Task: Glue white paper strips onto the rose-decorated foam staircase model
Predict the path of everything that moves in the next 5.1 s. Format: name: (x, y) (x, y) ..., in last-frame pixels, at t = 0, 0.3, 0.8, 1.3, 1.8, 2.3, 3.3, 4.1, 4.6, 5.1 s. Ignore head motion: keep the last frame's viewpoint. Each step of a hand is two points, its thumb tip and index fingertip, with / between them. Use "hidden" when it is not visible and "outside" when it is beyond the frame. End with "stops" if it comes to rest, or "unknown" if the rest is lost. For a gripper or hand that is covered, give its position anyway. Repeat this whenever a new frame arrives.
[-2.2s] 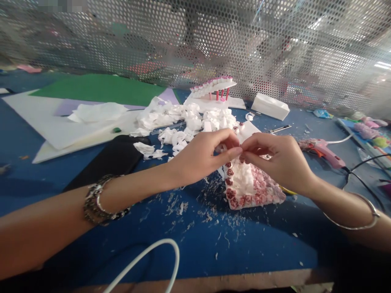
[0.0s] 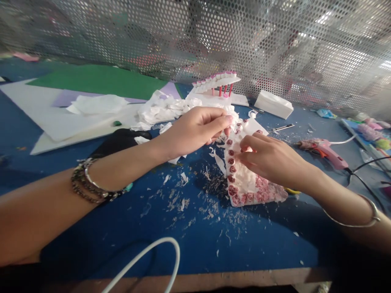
small white paper strip: (232, 119) (233, 119) (233, 120) (234, 120) (234, 123) (239, 136) hidden hidden hidden hidden
left hand: (230, 119)/(223, 136) (230, 122)/(223, 137) (230, 121)/(222, 137) (231, 124)/(223, 140) (231, 126)/(223, 141) (238, 134)/(228, 150) (216, 153)/(230, 157) unknown

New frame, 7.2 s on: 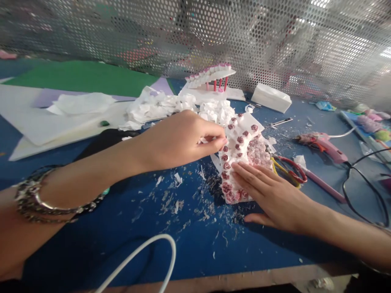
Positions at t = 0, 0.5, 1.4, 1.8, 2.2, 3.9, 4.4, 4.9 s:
small white paper strip: (203, 140) (204, 142) hidden hidden hidden hidden hidden (200, 164)
right hand: (244, 219)/(234, 175) (246, 225)/(233, 177) (248, 177)/(244, 169) (241, 169)/(236, 159) (245, 158)/(236, 151) (331, 154)/(335, 153) (337, 148)/(339, 150) (338, 148)/(338, 151)

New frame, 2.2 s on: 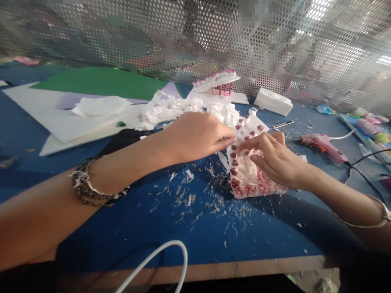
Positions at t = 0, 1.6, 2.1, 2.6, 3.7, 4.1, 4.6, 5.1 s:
small white paper strip: hidden hidden hidden (209, 162) (207, 165) (209, 161) (200, 152) (190, 142)
left hand: (231, 141)/(220, 145) (232, 135)/(226, 139) (217, 133)/(211, 140) (220, 160)/(211, 169) (221, 162)/(215, 169) (222, 160)/(219, 164) (215, 150)/(211, 152) (206, 138)/(203, 143)
right hand: (253, 155)/(244, 149) (331, 154)/(335, 154) (338, 149)/(339, 151) (338, 149)/(338, 151) (347, 146)/(345, 157) (332, 144)/(332, 142) (254, 137)/(237, 120) (276, 134)/(258, 119)

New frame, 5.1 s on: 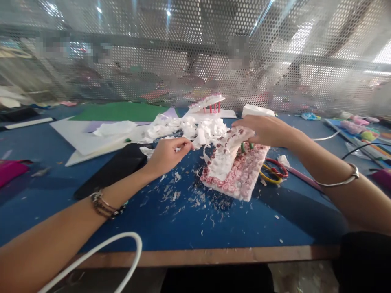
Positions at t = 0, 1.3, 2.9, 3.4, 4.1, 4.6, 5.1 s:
rose-decorated foam staircase model: (236, 163) (229, 140) (234, 170) stops
pink hot glue gun: (303, 144) (303, 144) (303, 144) (300, 143) (256, 110) (232, 116) (230, 115)
small white paper strip: (178, 149) (193, 171) (193, 169) (196, 162) (201, 183) stops
left hand: (191, 145)/(191, 151) (203, 167)/(203, 174) (204, 166)/(194, 175) (207, 160)/(194, 168) (212, 182)/(204, 189) (212, 185)/(203, 192) (212, 186)/(204, 192)
right hand: (250, 138)/(233, 127) (254, 128)/(250, 105) unknown

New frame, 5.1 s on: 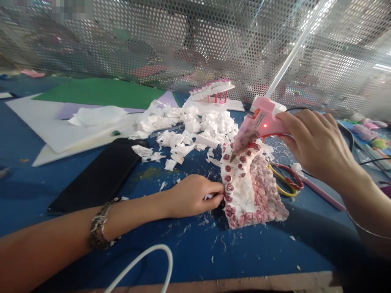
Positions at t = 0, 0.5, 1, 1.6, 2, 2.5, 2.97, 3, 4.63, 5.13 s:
pink hot glue gun: (260, 123) (260, 122) hidden hidden hidden hidden hidden hidden (298, 108) (346, 131)
right hand: (279, 136)/(277, 121) (284, 134)/(281, 118) (284, 143)/(276, 117) (297, 137)/(276, 124) (293, 132)/(270, 123) (297, 122)/(273, 121) (297, 122)/(270, 127) (297, 122)/(270, 127) (300, 126)/(309, 104) (341, 141)/(349, 133)

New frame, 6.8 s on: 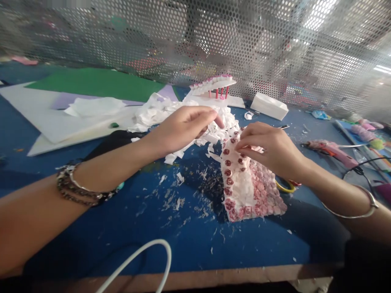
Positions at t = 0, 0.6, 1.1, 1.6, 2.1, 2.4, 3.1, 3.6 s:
small white paper strip: hidden (229, 131) (231, 139) (235, 139) (234, 138) (237, 135) (232, 136) (231, 145)
left hand: (217, 112)/(220, 128) (227, 135)/(241, 128) (232, 147)/(239, 111) (235, 144)/(231, 144) (234, 140)/(235, 142) (236, 140)/(237, 136) (226, 140)/(230, 137) (226, 142)/(230, 143)
right hand: (241, 150)/(238, 151) (234, 155)/(234, 130) (236, 146)/(234, 144) (243, 138)/(238, 142) (243, 139)/(233, 142) (248, 138)/(241, 141) (239, 150)/(238, 152) (237, 151)/(241, 154)

